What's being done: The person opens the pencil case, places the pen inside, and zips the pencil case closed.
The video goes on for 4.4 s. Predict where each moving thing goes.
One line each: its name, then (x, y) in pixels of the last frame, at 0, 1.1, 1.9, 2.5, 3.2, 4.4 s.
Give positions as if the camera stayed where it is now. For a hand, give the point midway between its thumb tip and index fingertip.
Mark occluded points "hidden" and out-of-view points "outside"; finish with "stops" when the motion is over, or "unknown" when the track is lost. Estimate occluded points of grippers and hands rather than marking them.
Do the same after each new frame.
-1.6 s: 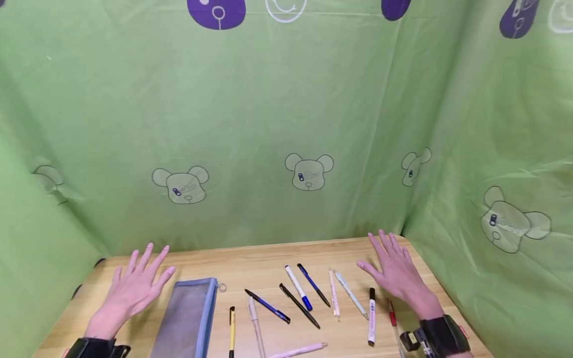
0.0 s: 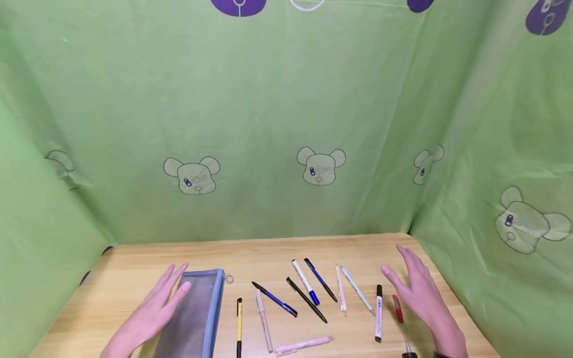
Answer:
blue mesh pencil case: (193, 316) (203, 308) stops
red pen: (400, 318) (400, 318) (399, 316) (399, 310) (400, 304) (367, 288)
left hand: (190, 271) (215, 290) (221, 296) (215, 292) (214, 290) (211, 288)
right hand: (394, 254) (398, 301) (396, 311) (399, 311) (396, 288) (364, 274)

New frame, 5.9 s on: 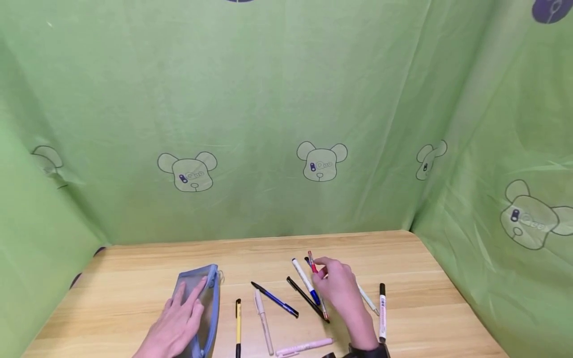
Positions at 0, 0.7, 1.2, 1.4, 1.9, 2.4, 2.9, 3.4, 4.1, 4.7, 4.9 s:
red pen: (318, 283) (299, 280) (282, 279) (277, 280) (260, 287) (246, 295) (235, 301) (225, 307) (209, 307) hidden hidden
right hand: (316, 268) (299, 268) (282, 267) (276, 268) (260, 275) (246, 282) (236, 291) (226, 295) (217, 293) (233, 280) (245, 272)

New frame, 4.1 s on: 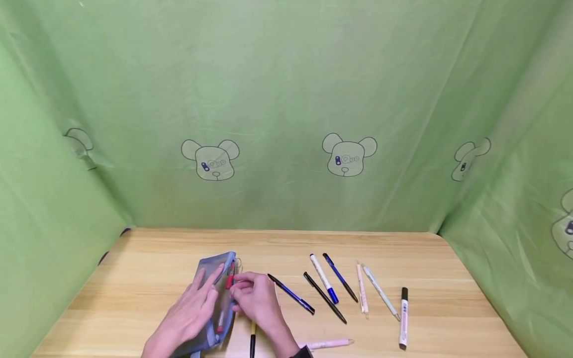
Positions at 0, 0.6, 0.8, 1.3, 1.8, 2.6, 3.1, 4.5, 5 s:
right hand: (234, 283) (250, 272) (263, 265) (288, 262) (313, 259) (361, 264) (387, 273) (406, 300) (406, 302)

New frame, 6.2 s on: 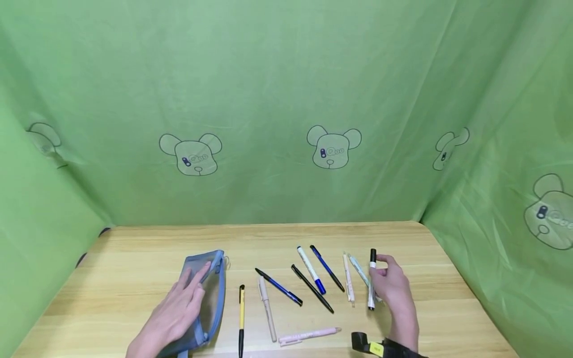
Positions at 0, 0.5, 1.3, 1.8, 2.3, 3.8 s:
white marker with black cap: (372, 279) (355, 272) (334, 268) (316, 268) (302, 270) (254, 284)
right hand: (376, 263) (358, 254) (335, 256) (317, 257) (304, 261) (256, 278)

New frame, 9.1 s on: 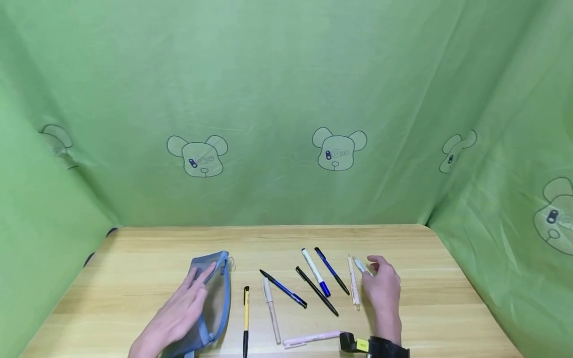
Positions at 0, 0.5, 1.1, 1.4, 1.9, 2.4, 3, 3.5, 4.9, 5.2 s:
pale blue pen: (363, 270) (365, 272) (364, 273) (366, 274) (367, 270) (354, 267) (342, 263) (322, 264) (264, 274) (254, 281)
right hand: (369, 265) (373, 274) (372, 279) (374, 279) (373, 268) (359, 259) (346, 257) (323, 257) (267, 274) (256, 280)

